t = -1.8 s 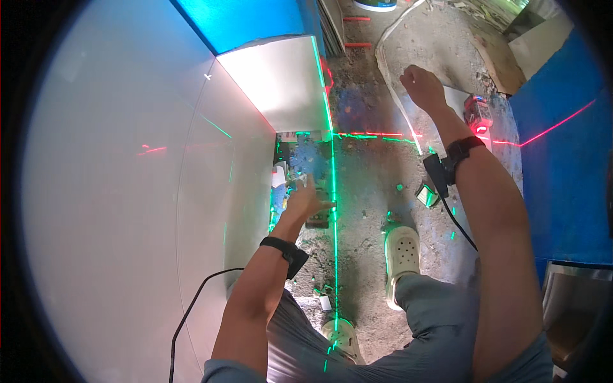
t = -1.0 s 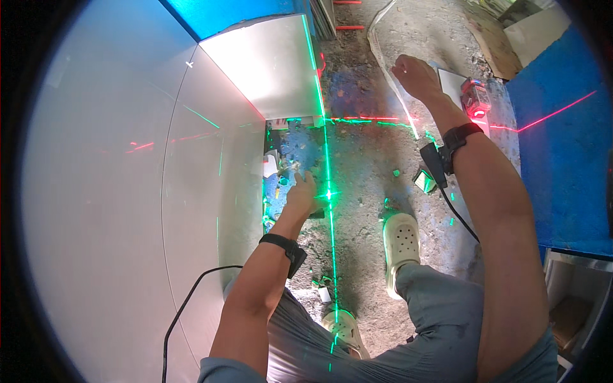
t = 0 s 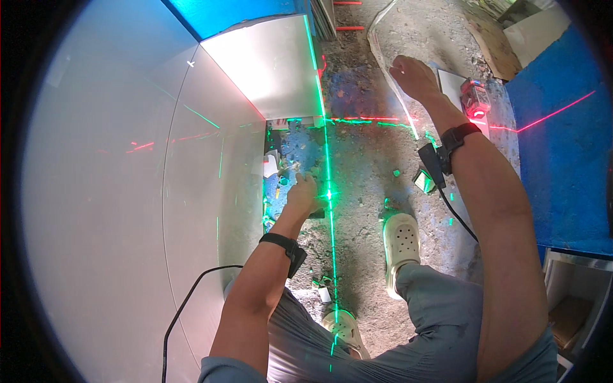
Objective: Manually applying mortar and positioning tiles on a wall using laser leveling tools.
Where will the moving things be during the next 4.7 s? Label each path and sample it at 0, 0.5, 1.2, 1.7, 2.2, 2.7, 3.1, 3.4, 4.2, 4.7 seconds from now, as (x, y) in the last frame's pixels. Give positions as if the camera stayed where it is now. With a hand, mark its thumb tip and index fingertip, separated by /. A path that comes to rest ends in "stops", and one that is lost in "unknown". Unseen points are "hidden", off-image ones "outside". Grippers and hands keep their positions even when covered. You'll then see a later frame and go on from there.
left hand: (322, 205)/(306, 178) (326, 206)/(306, 177) (325, 205)/(306, 180) (324, 204)/(307, 181) (327, 205)/(306, 176) (314, 188)/(301, 165) (309, 183)/(292, 168) (290, 172)/(282, 171) (303, 212)/(299, 169) (312, 211)/(312, 165)

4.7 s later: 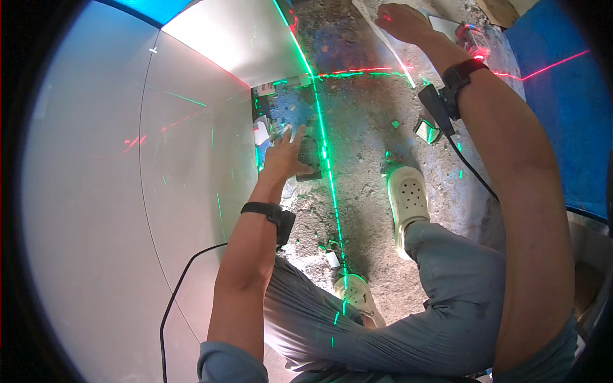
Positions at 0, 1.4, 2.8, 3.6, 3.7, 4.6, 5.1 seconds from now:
left hand: (308, 173)/(302, 125) (310, 173)/(305, 126) (305, 172)/(299, 125) (290, 156)/(280, 151) (292, 159)/(282, 146) (303, 175)/(303, 128) (302, 172)/(302, 126)

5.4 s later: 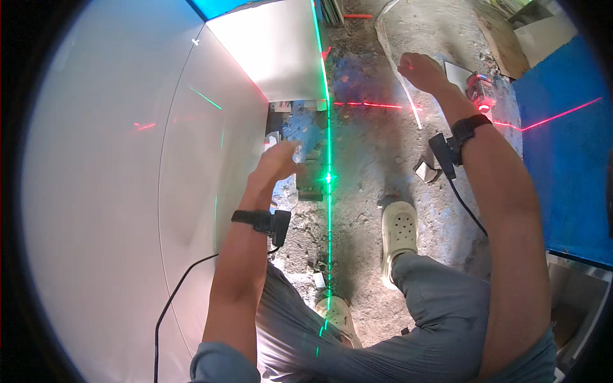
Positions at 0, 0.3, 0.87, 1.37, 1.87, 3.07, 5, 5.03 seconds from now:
left hand: (301, 173)/(297, 146) (285, 139)/(276, 141) (275, 136)/(268, 137) (276, 131)/(269, 135) (277, 133)/(272, 134) (279, 131)/(272, 132) stops
right hand: (403, 67)/(407, 67) (411, 73)/(414, 72) (410, 84)/(417, 81) (407, 77)/(410, 77) stops

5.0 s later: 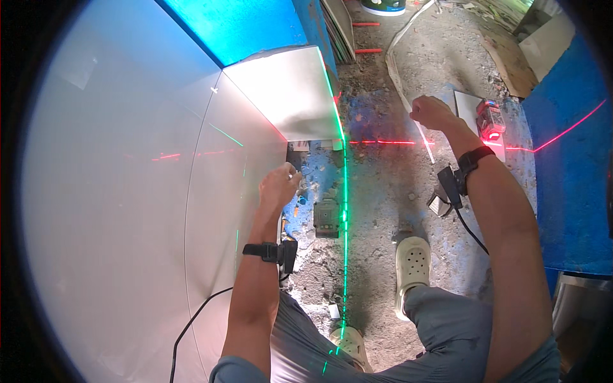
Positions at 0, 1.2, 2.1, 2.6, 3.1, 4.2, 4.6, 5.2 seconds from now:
left hand: (300, 174)/(292, 175) (291, 173)/(284, 174) (305, 380)/(284, 357) outside outside (533, 374)/(465, 326) (554, 358)/(474, 318) (546, 364)/(469, 319)
right hand: (416, 117)/(419, 116) (412, 113)/(413, 112) (497, 329)/(496, 330) (513, 345)/(511, 325) outside/(513, 361) (555, 319)/(542, 280) (554, 307)/(539, 268) unknown

